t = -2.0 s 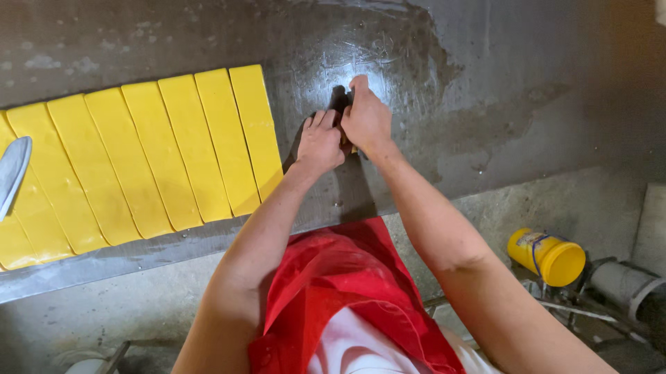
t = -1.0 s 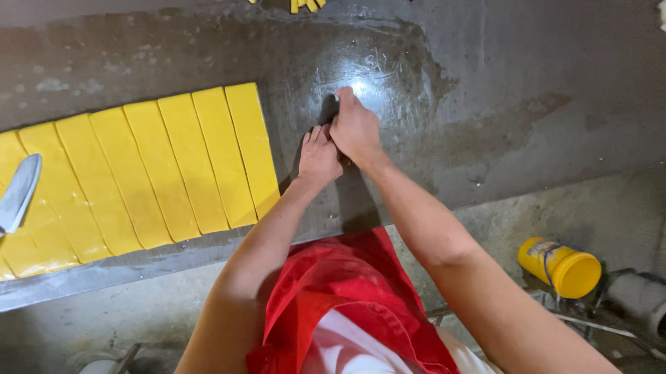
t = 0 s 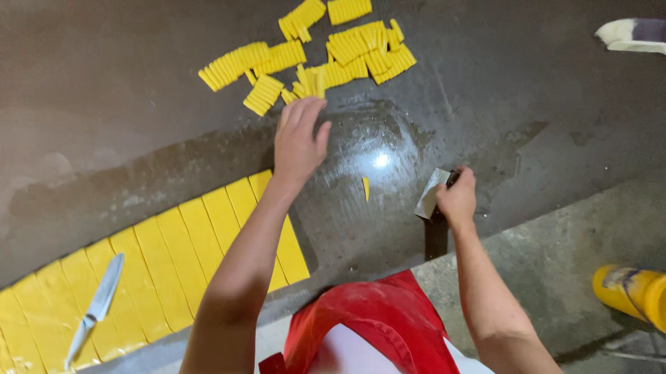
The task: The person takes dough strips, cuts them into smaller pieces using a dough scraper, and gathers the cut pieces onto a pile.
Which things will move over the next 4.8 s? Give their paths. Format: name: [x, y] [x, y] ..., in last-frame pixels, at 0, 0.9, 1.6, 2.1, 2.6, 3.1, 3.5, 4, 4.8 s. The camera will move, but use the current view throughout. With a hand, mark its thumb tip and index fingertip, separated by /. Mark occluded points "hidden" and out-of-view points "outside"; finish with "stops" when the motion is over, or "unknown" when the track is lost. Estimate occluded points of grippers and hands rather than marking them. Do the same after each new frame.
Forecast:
metal dough scraper with brown handle: [436, 194] [450, 187] [450, 187] [450, 187] [450, 187] [450, 187] [450, 187] [427, 203] [316, 206]
yellow dough strip: [285, 234] [285, 234] [285, 234] [285, 234] [306, 227] [284, 267] [333, 195] [335, 196] [363, 189]
small bunch of cut yellow dough pieces: [310, 83] [323, 101] stops
thin yellow dough scrap: [366, 188] [395, 216] hidden hidden hidden hidden hidden hidden hidden
left hand: [326, 127]/[321, 105] [354, 252]/[347, 238] [468, 321]/[464, 302] [379, 222]/[375, 200] [286, 190]/[283, 176] [268, 282]/[270, 256] [290, 221]/[285, 215] [286, 217]/[274, 214] [301, 222]/[294, 204]
right hand: [442, 185]/[459, 170] [405, 217]/[395, 211] outside [466, 290]/[459, 276] [387, 266]/[384, 257] [316, 271]/[315, 258] [376, 178]/[382, 177] [408, 169]/[418, 163] [314, 193]/[316, 177]

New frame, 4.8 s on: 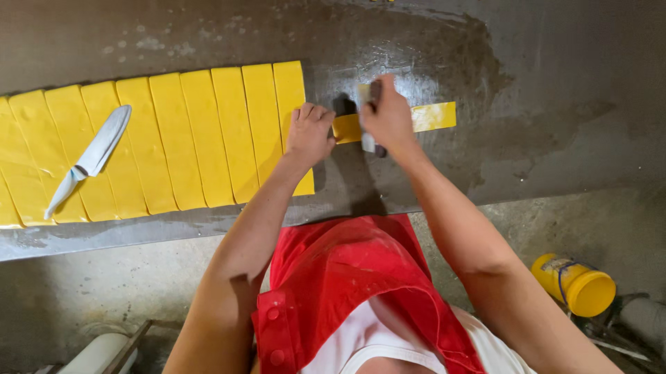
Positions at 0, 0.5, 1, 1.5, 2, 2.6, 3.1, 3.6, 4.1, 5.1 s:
metal dough scraper with brown handle: [371, 119] [338, 105] [337, 90] [343, 103] [347, 92] [346, 85] [344, 78] [351, 97] [353, 100] [353, 68]
yellow dough strip: [414, 118] [380, 112] [381, 111] [382, 100] [391, 99] [393, 106] [393, 110] [394, 105] [395, 102] [404, 103]
left hand: [333, 135]/[333, 111] [333, 141]/[330, 117] [332, 139]/[328, 120] [341, 129]/[333, 117] [345, 131]/[341, 109] [340, 134]/[338, 105] [344, 138]/[342, 117] [345, 134]/[340, 118] [349, 130]/[347, 107] [344, 135]/[342, 120]
right hand: [368, 104]/[377, 85] [337, 94]/[339, 70] [339, 78]/[345, 56] [343, 91]/[347, 67] [345, 75]/[349, 53] [345, 69]/[349, 47] [345, 66]/[352, 45] [351, 90]/[357, 68] [354, 92]/[359, 70] [356, 64]/[363, 41]

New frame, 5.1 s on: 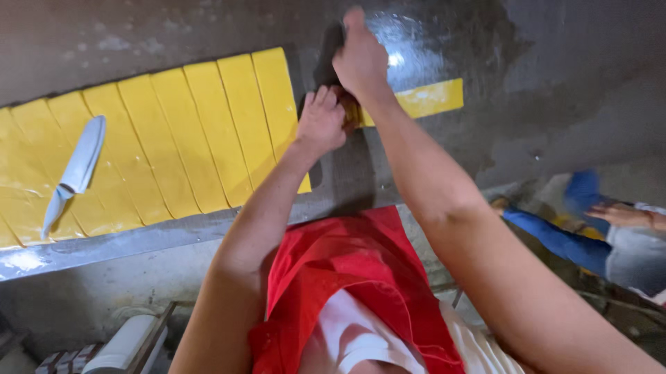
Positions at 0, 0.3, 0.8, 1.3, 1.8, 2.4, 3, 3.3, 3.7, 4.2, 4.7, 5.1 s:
metal dough scraper with brown handle: [347, 64] [358, 97] [359, 69] [349, 58] [362, 93] [367, 95] [371, 95] [365, 49] [372, 99] [381, 30] [398, 40] [417, 30]
yellow dough strip: [406, 103] [407, 105] [414, 100] [408, 105] [411, 107] [413, 104] [418, 102] [383, 108] [417, 104] [439, 105] stops
row of cut yellow dough pieces: hidden hidden hidden hidden hidden hidden hidden hidden hidden [358, 116] [363, 112] outside
left hand: [345, 134]/[342, 118] [343, 136]/[346, 109] [346, 135]/[344, 112] [344, 140]/[346, 114] [358, 134]/[352, 107] [358, 130]/[358, 108] [360, 133]/[361, 112] [356, 132]/[359, 108] [366, 130]/[363, 108] [343, 125]/[336, 92] [350, 116]/[353, 102] [367, 49]/[365, 6]
right hand: [350, 56]/[355, 30] [358, 84]/[359, 58] [357, 48]/[362, 24] [347, 42]/[352, 23] [363, 90]/[369, 67] [366, 85]/[370, 61] [371, 81]/[375, 58] [366, 48]/[372, 23] [372, 87]/[376, 64] [376, 65]/[383, 27] [373, 111]/[367, 100] [444, 11]/outside

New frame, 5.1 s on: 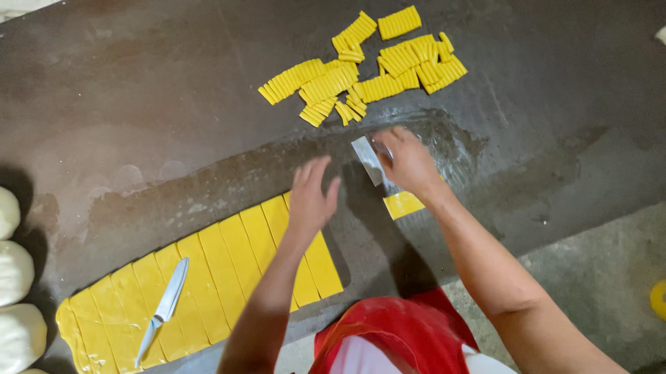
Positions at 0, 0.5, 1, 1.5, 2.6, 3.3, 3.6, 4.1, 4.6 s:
metal dough scraper with brown handle: [375, 160] [372, 164] [449, 189] [435, 218] [333, 216] [338, 214] [340, 206] [335, 194] [342, 210]
yellow dough strip: [406, 203] [406, 203] [398, 224] [364, 257] [356, 227] [359, 225] [341, 236] [340, 241] [363, 232]
left hand: [336, 182]/[327, 160] [371, 255]/[360, 241] [380, 222]/[371, 221] [339, 248]/[322, 240] [329, 237]/[326, 229] [337, 242]/[329, 232] [334, 248]/[332, 225] [334, 251]/[332, 233] [338, 248]/[337, 235]
right hand: [381, 150]/[378, 134] [384, 168]/[395, 152] [451, 192]/[445, 184] [436, 218]/[431, 212] [326, 217]/[325, 197] [331, 216]/[330, 195] [328, 197]/[328, 177] [331, 196]/[332, 175] [333, 200]/[334, 180]

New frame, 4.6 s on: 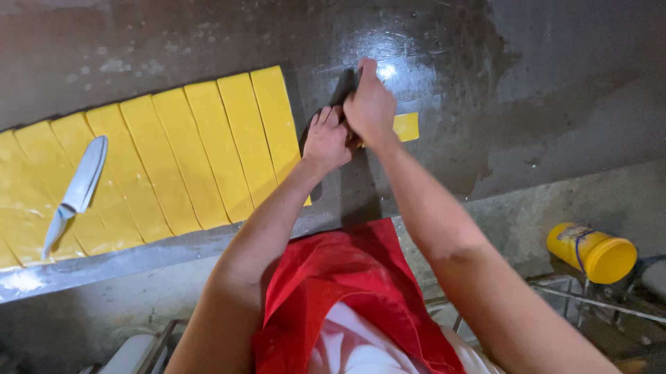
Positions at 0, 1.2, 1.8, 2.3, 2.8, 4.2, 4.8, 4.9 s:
metal dough scraper with brown handle: [358, 100] [360, 105] [370, 109] [372, 112] [376, 108] [383, 114] [393, 111] [394, 116]
yellow dough strip: [401, 128] [401, 125] [407, 126] [362, 138] [367, 136] [372, 134] [379, 136] [380, 136]
left hand: [351, 144]/[351, 129] [352, 145]/[353, 118] [351, 150]/[350, 134] [364, 144]/[362, 122] [355, 151]/[354, 137] [377, 143]/[375, 120] [382, 145]/[382, 123] [383, 146]/[383, 126]
right hand: [356, 84]/[364, 55] [359, 99]/[365, 73] [367, 104]/[373, 76] [375, 105]/[379, 79] [375, 96]/[380, 71] [385, 103]/[390, 77] [395, 93]/[402, 67] [397, 104]/[404, 77]

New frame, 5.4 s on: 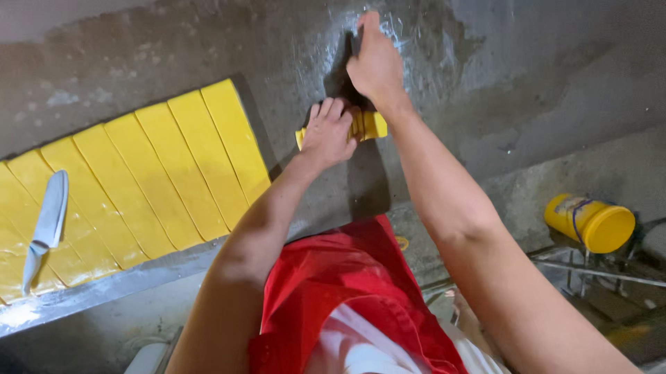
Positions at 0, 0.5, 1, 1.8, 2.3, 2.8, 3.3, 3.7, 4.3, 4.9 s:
metal dough scraper with brown handle: [360, 62] [367, 94] [366, 96] [370, 94] [368, 57] [375, 94] [374, 85] [370, 82] [421, 76] [421, 76]
yellow dough strip: [356, 127] [354, 126] [304, 137] [303, 137] [307, 139] [306, 140] [305, 142] [307, 142] [314, 151] [324, 141]
left hand: [353, 139]/[354, 113] [350, 136]/[349, 115] [362, 133]/[360, 107] [363, 128]/[362, 104] [365, 132]/[360, 97] [368, 127]/[367, 106] [363, 128]/[367, 101] [362, 129]/[366, 101] [280, 160]/[273, 150] [302, 139]/[303, 127]
right hand: [361, 51]/[365, 20] [370, 83]/[374, 56] [367, 89]/[371, 60] [370, 83]/[372, 51] [370, 45]/[377, 22] [376, 88]/[380, 58] [376, 73]/[378, 42] [372, 74]/[377, 44] [351, 131]/[338, 111] [338, 134]/[326, 120]

